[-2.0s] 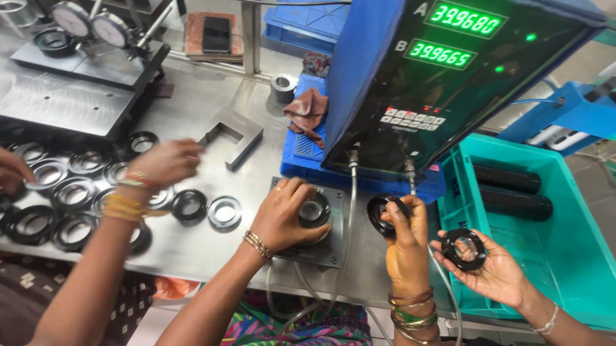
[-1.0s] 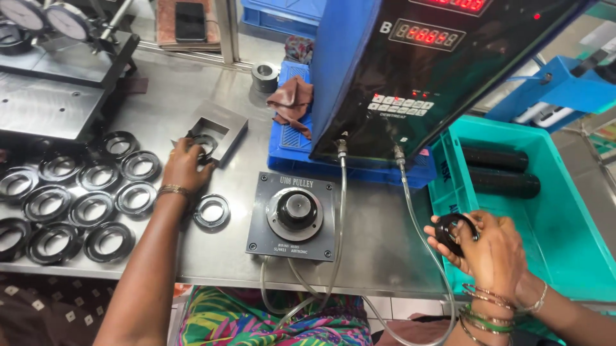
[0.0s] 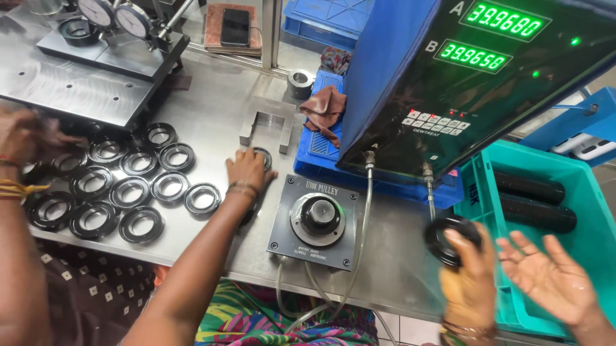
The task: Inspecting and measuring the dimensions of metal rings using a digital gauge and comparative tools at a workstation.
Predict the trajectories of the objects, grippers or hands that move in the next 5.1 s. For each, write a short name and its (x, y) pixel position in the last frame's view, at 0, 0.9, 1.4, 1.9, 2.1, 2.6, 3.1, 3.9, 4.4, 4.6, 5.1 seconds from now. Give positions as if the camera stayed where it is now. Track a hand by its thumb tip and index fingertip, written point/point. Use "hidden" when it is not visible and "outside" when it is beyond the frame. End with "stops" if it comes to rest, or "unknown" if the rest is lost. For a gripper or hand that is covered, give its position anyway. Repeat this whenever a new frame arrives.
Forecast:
black metal ring: (258, 160) (213, 166) stops
black metal ring: (320, 215) (321, 218) (261, 166) (264, 139) (264, 158) (208, 180) (200, 184) stops
black metal ring: (452, 240) (400, 225) (310, 210) (323, 213) (323, 213) (323, 213) (328, 191) (265, 146) (236, 179) (226, 165) (226, 165)
black metal ring: hidden hidden hidden hidden hidden (524, 235) (380, 215) (319, 221) (319, 221) (319, 221) (325, 222)
black metal ring: hidden hidden hidden hidden hidden hidden hidden hidden (513, 215) (510, 216) (524, 231)
left hand: (278, 176)/(261, 160) (335, 234)/(323, 194) (279, 174)/(257, 170) (265, 158)/(264, 142) (273, 169)/(266, 150) (253, 186)/(240, 169) (347, 210)/(332, 168) (270, 162)/(268, 147) (235, 197)/(233, 182) (269, 179)/(254, 164) (339, 240)/(329, 201)
right hand: (451, 235)/(459, 227) (420, 213)/(417, 212) (300, 219)/(312, 208) (497, 202)/(497, 187) (495, 203)/(492, 196) (518, 218)/(514, 224) (363, 215)/(383, 210) (504, 212)/(504, 195) (504, 230)/(528, 218) (499, 232)/(515, 223) (545, 235)/(571, 221)

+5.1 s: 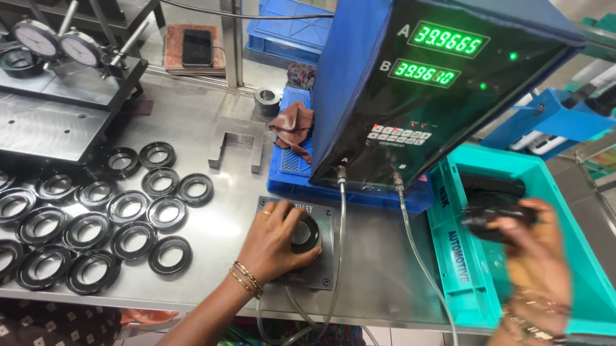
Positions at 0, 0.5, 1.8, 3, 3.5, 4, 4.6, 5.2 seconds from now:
black metal ring: (302, 234) (230, 210) (196, 225) stops
black metal ring: (486, 221) (307, 221) (300, 232) hidden hidden (227, 192) (254, 171) (212, 170)
black metal ring: (499, 217) (308, 213) (383, 228) (352, 225) (271, 203) (285, 219) (293, 228) (293, 228)
black metal ring: (512, 215) (312, 207) (394, 225) (355, 228) hidden hidden (582, 244) (565, 274)
left hand: (317, 251)/(303, 214) (246, 219)/(222, 217) (315, 253)/(296, 207) unknown
right hand: (504, 223)/(525, 207) (293, 248)/(289, 227) (398, 225)/(402, 218) (393, 229)/(394, 221) (283, 216)/(282, 210) (313, 235)/(309, 227) (610, 249)/outside outside

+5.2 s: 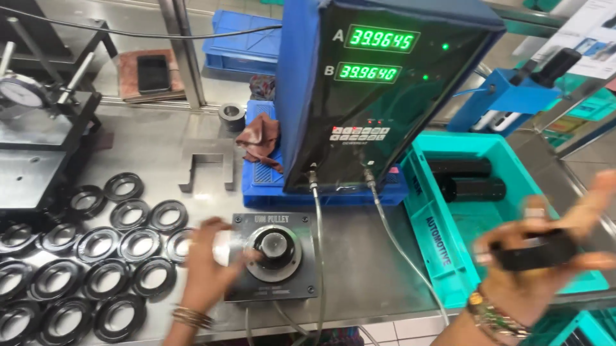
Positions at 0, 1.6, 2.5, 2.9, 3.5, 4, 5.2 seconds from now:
black metal ring: (272, 244) (203, 192) (211, 220) (187, 205) (183, 207) (183, 207) hidden
black metal ring: (534, 250) (263, 246) (263, 246) (263, 246) (269, 243) (253, 214) (204, 186)
black metal ring: hidden hidden (457, 188) (462, 208) (404, 219) (312, 223) (269, 240)
black metal ring: hidden hidden hidden hidden (411, 219) (324, 223) (359, 217)
left hand: (257, 256)/(231, 227) (221, 201)/(209, 188) (217, 249)/(206, 222) (196, 221)/(187, 215) (279, 275)/(283, 237) (279, 234)/(244, 227) (216, 197)/(200, 188)
right hand: (612, 266)/(602, 175) outside (448, 199)/(453, 187) (455, 207)/(473, 195) (430, 216)/(433, 195) (303, 229)/(312, 206) (354, 216)/(364, 202)

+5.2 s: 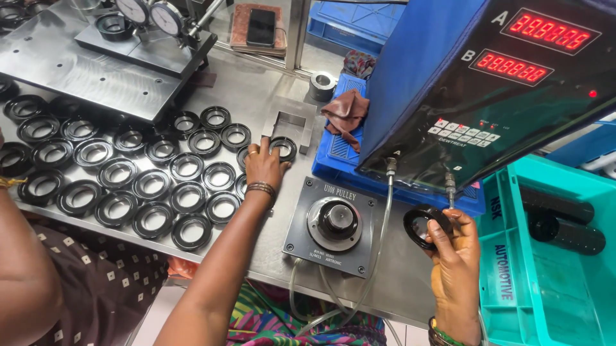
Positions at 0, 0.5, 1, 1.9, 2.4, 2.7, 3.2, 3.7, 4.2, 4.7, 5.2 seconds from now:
black metal ring: (281, 150) (275, 158) (247, 188) hidden hidden hidden hidden hidden hidden hidden hidden
black metal ring: (337, 218) (337, 218) (337, 218) (284, 161) (283, 141) (283, 162) (275, 194) (276, 208) (272, 213) stops
black metal ring: (426, 227) (400, 227) (394, 220) (331, 222) (330, 219) (330, 219) (330, 219) (330, 219) (341, 226) (311, 171) (283, 156)
black metal ring: hidden hidden hidden hidden hidden hidden (568, 236) outside (445, 231) (366, 214) (348, 218)
black metal ring: hidden hidden hidden hidden hidden hidden (577, 238) outside (458, 236) (380, 211) (351, 213)
black metal ring: hidden hidden hidden hidden hidden hidden (585, 241) outside (471, 241) (391, 210) (354, 210)
black metal ring: hidden hidden hidden hidden hidden hidden (592, 244) outside (485, 245) (402, 208) (357, 207)
left hand: (289, 164)/(278, 152) (283, 170)/(269, 162) (286, 228)/(271, 209) (302, 169)/(277, 167) (287, 156)/(284, 146) (296, 181)/(290, 163) (274, 224)/(272, 203) (278, 226)/(270, 206) (348, 248)/(355, 210) (333, 191)/(310, 164) (292, 170)/(279, 156)
right hand: (433, 225)/(448, 213) (402, 221)/(412, 214) (391, 216)/(403, 215) (321, 224)/(335, 219) outside/(586, 253) (588, 243)/(563, 236) (589, 257)/(560, 243) outside (474, 241)/(491, 221) (365, 223)/(389, 190) (335, 232)/(325, 214)

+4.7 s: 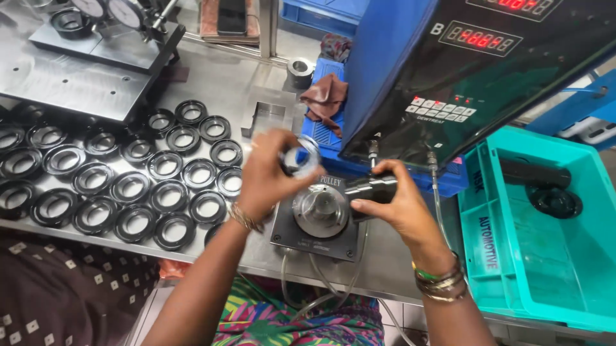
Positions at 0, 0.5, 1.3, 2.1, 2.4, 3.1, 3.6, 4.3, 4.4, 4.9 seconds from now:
black metal ring: (300, 157) (273, 145) (283, 145) (268, 159) (268, 159) (268, 159) (268, 159) (268, 159) (268, 159) hidden
black metal ring: (356, 195) (344, 198) (354, 200) (340, 204) (345, 202) (339, 205) (339, 205) (273, 134) (275, 138) (275, 122)
black metal ring: (369, 191) (343, 194) (349, 193) (413, 196) (424, 201) (429, 209) (418, 206) (338, 199) (330, 204) (328, 205)
black metal ring: (379, 189) (344, 191) (347, 190) (428, 195) (440, 201) (441, 211) (430, 208) (343, 193) (334, 198) (377, 196)
black metal ring: (390, 187) (347, 188) (349, 186) (443, 194) (457, 201) (457, 212) (446, 208) (348, 188) (337, 195) (388, 196)
left hand: (322, 174)/(298, 149) (283, 158)/(269, 145) (285, 163)/(277, 154) (351, 230)/(349, 189) (354, 221)/(353, 182) (343, 230)/(342, 179) (347, 236)/(347, 186) (287, 142)/(266, 136) (291, 150)/(270, 141) (279, 136)/(278, 131)
right hand: (355, 203)/(376, 170) (326, 214)/(316, 196) (332, 210)/(324, 194) (425, 187)/(441, 175) (438, 191)/(455, 182) (439, 203)/(453, 194) (429, 200)/(440, 189) (316, 213)/(319, 197) (316, 221)/(306, 205) (368, 201)/(379, 188)

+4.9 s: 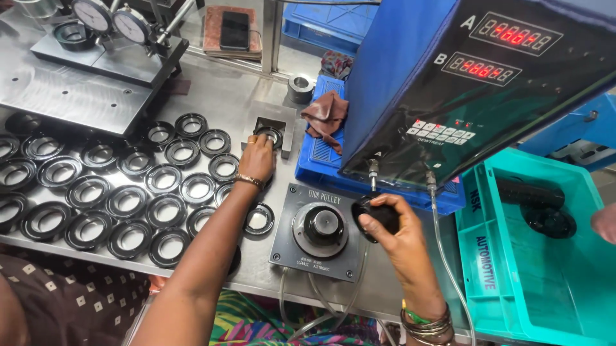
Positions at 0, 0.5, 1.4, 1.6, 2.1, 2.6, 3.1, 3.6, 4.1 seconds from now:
black metal ring: (268, 137) (261, 163) (260, 175) hidden hidden hidden hidden hidden hidden
black metal ring: (321, 226) (321, 226) (337, 214) (282, 129) (210, 100) (283, 112) stops
black metal ring: (371, 214) (380, 215) (378, 215) (334, 216) (316, 217) (327, 226) (338, 227) (254, 107) (212, 104)
black metal ring: (381, 214) (392, 213) (386, 216) (339, 213) (320, 215) (381, 213) (404, 226) (318, 228) (314, 236)
left hand: (271, 150)/(270, 146) (273, 169)/(261, 166) (345, 238)/(326, 211) (299, 146)/(265, 146) (223, 114)/(199, 106) (343, 248)/(342, 205) (350, 254)/(351, 211) (273, 116)/(244, 117) (239, 111)/(218, 109)
right hand: (362, 219)/(372, 206) (380, 216)/(390, 200) (379, 213)/(385, 198) (329, 231)/(336, 211) (326, 220)/(339, 199) (411, 203)/(418, 206) (432, 212)/(438, 213) (304, 230)/(314, 222) outside/(598, 204)

